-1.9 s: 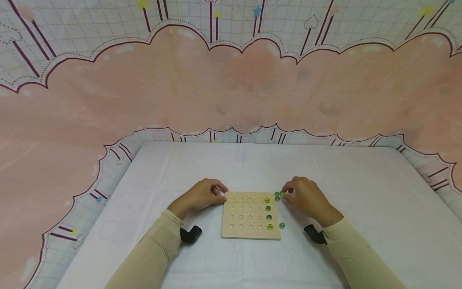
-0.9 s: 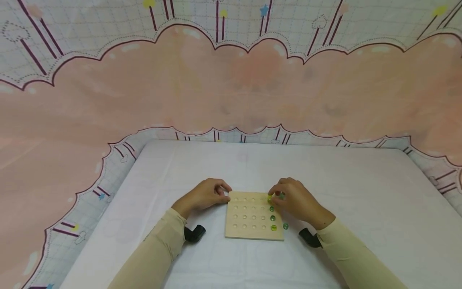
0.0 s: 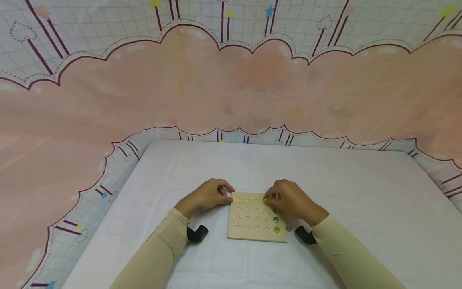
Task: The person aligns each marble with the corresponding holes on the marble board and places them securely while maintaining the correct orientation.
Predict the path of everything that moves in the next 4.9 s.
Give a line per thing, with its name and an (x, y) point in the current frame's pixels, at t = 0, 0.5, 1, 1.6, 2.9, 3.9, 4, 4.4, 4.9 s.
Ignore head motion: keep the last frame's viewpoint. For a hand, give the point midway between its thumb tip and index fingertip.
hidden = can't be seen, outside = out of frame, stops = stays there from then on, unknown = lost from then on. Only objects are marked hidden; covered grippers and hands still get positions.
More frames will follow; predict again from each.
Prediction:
right hand: (260, 202) (260, 202) (264, 202) (275, 205) (281, 201) (280, 200) (280, 200) (277, 201) (272, 204)

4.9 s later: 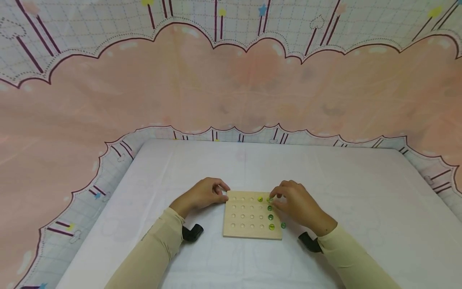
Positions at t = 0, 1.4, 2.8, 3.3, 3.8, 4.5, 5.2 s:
green glass marble: (271, 200) (260, 207) stops
right hand: (266, 202) (255, 210) (261, 202) (269, 196) (275, 194) (277, 194) (279, 195)

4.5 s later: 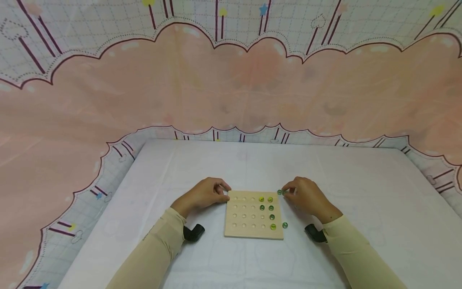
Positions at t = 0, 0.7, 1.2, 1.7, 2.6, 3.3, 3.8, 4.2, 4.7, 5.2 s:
green glass marble: (284, 193) (285, 193) (282, 193) (278, 198) (266, 208) (264, 214) stops
right hand: (279, 194) (280, 195) (278, 195) (272, 199) (261, 211) (258, 218) (257, 219) (258, 218) (258, 217) (261, 212)

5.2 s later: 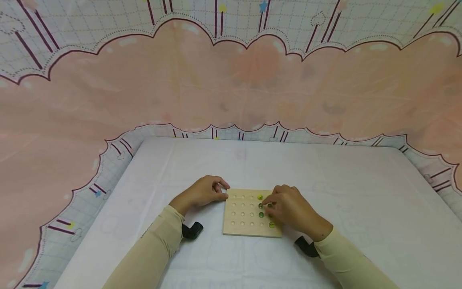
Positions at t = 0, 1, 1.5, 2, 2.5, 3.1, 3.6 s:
right hand: (259, 209) (271, 195) (273, 192) (273, 193) (275, 196) (275, 197) (272, 198)

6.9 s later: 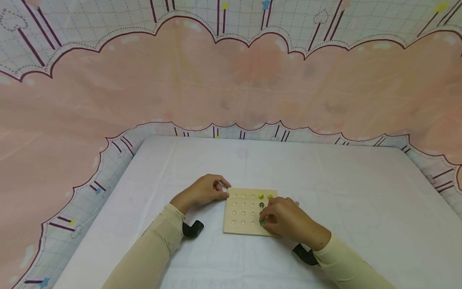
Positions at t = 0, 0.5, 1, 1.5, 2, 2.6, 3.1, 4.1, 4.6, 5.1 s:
clear silvery marble: (297, 204) (297, 204) (297, 204) (297, 204) (297, 204) (297, 204) (296, 203) (292, 201) (285, 199) (276, 201)
right hand: (257, 225) (260, 220) (270, 207) (281, 198) (289, 197) (292, 203) (292, 203) (287, 202) (279, 200) (271, 203)

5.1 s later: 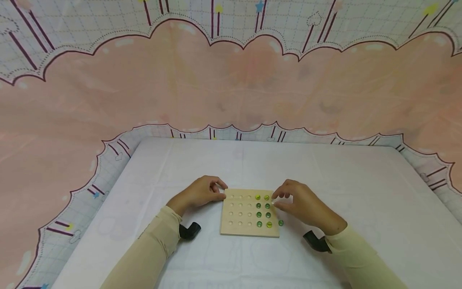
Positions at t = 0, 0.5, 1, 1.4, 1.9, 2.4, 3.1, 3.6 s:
clear silvery marble: (273, 201) (264, 206) (256, 213) (252, 218) (250, 222) stops
right hand: (268, 203) (258, 210) (251, 216) (247, 221) (245, 224) (245, 225) (250, 220) (265, 216)

